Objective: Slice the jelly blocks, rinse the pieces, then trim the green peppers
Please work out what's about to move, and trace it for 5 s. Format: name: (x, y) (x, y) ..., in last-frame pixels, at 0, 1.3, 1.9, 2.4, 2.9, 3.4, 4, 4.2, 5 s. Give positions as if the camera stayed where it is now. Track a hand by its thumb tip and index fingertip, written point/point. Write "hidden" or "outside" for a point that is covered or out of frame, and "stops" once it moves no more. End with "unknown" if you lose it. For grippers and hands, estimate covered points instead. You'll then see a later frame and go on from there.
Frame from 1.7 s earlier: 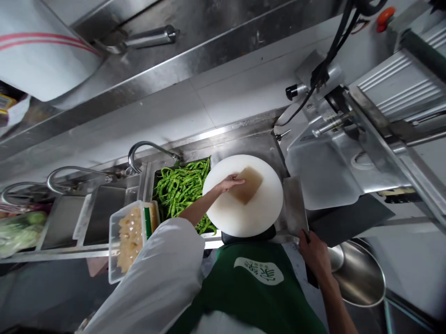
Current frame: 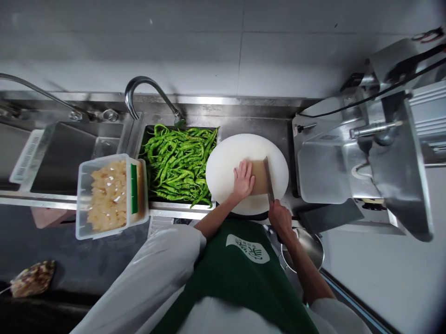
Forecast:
steel cleaver: (269, 180) (249, 176) (247, 174) (253, 174) (250, 174) (255, 174) (258, 173) (259, 173) (263, 170)
left hand: (256, 176)/(253, 163) (243, 175)/(240, 164) (244, 175)/(243, 164) (246, 176)/(242, 164) (247, 177)/(243, 164) (250, 177)/(244, 164) (249, 177)/(243, 164) (252, 181)/(250, 172) (256, 186)/(257, 177)
right hand: (272, 204)/(273, 207) (251, 201)/(252, 203) (251, 200)/(251, 200) (255, 199)/(256, 201) (254, 198)/(254, 199) (259, 198)/(260, 200) (261, 196)/(263, 198) (263, 197)/(265, 198) (267, 194)/(267, 195)

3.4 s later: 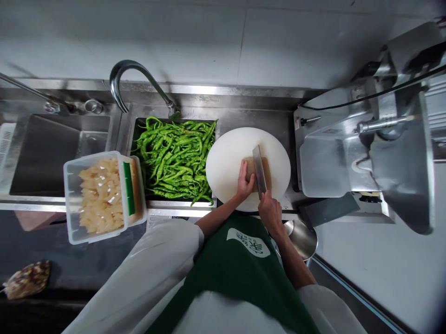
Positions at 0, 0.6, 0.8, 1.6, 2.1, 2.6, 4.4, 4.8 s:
steel cleaver: (259, 171) (262, 169) (263, 170) (267, 166) (265, 168) (278, 170) (270, 180) (268, 178)
left hand: (254, 175)/(247, 161) (253, 175)/(246, 161) (256, 178)/(254, 169) (259, 183)/(261, 174) (259, 184)/(262, 174) (263, 181)/(266, 175) unknown
right hand: (263, 196)/(264, 197) (266, 194)/(267, 195) (268, 195)/(269, 195) (271, 192)/(272, 192) (269, 192)/(269, 193) (281, 192)/(281, 194) (275, 206)/(275, 209) (274, 202)/(274, 205)

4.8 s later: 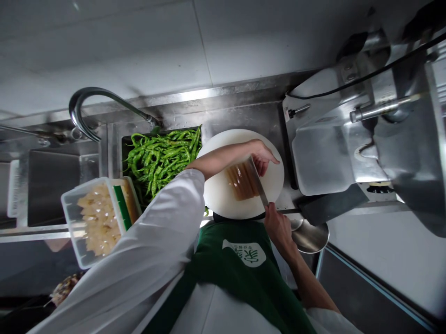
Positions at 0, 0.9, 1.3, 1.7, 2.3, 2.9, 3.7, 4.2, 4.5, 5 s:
steel cleaver: (259, 183) (260, 178) (260, 179) (257, 179) (300, 221) (296, 190) (237, 159) (237, 161) stops
left hand: (280, 153)/(273, 157) (286, 154)/(277, 158) (280, 161)/(270, 165) (285, 164)/(275, 169) (265, 189)/(260, 188) (261, 196)/(261, 186) (262, 185)/(246, 174) (262, 187)/(244, 176) (262, 186)/(244, 175) (264, 192)/(253, 178)
right hand: (266, 209)/(268, 211) (269, 205)/(269, 207) (269, 205)/(270, 207) (264, 201)/(265, 204) (299, 250)/(298, 254) (300, 216)/(304, 217) (260, 159)/(261, 153) (260, 158)/(262, 152) (262, 160)/(264, 155) (260, 161)/(262, 156)

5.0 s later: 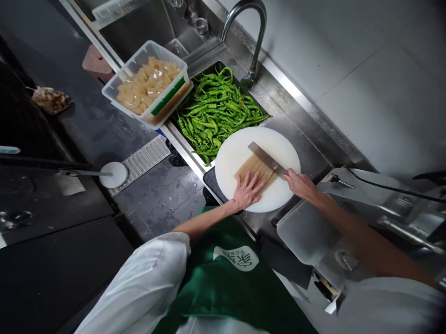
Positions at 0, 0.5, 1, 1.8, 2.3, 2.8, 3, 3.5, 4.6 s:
steel cleaver: (268, 161) (263, 164) (265, 165) (259, 169) (255, 172) (253, 175) (255, 177) (255, 178) (249, 180)
left hand: (260, 197)/(265, 181) (258, 198)/(262, 183) (248, 199)/(248, 182) (209, 194)/(208, 183) (193, 202)/(190, 192) (182, 225)/(179, 220) (183, 226)/(181, 221) (185, 223)/(183, 218) (184, 210)/(184, 204)
right hand: (285, 177)/(287, 177) (279, 181)/(282, 180) (283, 183)/(285, 183) (276, 187)/(279, 186) (272, 189)/(274, 189) (270, 193)/(274, 194) (273, 196)/(275, 197) (271, 198)/(274, 199) (265, 198)/(269, 197)

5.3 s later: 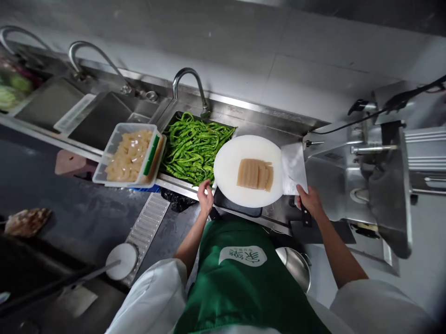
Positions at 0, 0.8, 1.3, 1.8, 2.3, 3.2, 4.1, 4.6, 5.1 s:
steel cleaver: (294, 171) (276, 185) (269, 179) (274, 180) (280, 181) (158, 148) (248, 178) (272, 202) (253, 186)
left hand: (207, 185)/(209, 181) (268, 192)/(272, 175) (272, 187)/(274, 177) (277, 191)/(281, 181) (283, 191)/(287, 182) (173, 149)/(176, 139) (157, 145)/(163, 140) (247, 180)/(246, 164) (258, 189)/(259, 173)
right hand: (294, 185)/(299, 193) (272, 197)/(273, 205) (262, 192)/(263, 198) (268, 195)/(267, 202) (272, 195)/(271, 203) (153, 161)/(166, 168) (233, 189)/(241, 203) (265, 211)/(266, 221) (247, 191)/(247, 197)

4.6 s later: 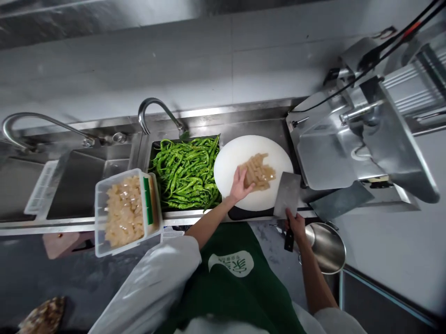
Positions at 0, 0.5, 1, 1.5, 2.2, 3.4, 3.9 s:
steel cleaver: (288, 196) (263, 188) (267, 183) (269, 183) (212, 180) (256, 201) (290, 186)
left hand: (254, 185)/(246, 170) (268, 188)/(263, 173) (271, 185)/(271, 177) (276, 187)/(279, 177) (220, 182)/(220, 169) (159, 190)/(164, 186) (260, 157)/(261, 153)
right hand: (286, 208)/(290, 217) (259, 196)/(262, 201) (261, 197)/(263, 201) (263, 199)/(264, 205) (207, 204)/(216, 208) (247, 216)/(260, 223) (285, 196)/(292, 205)

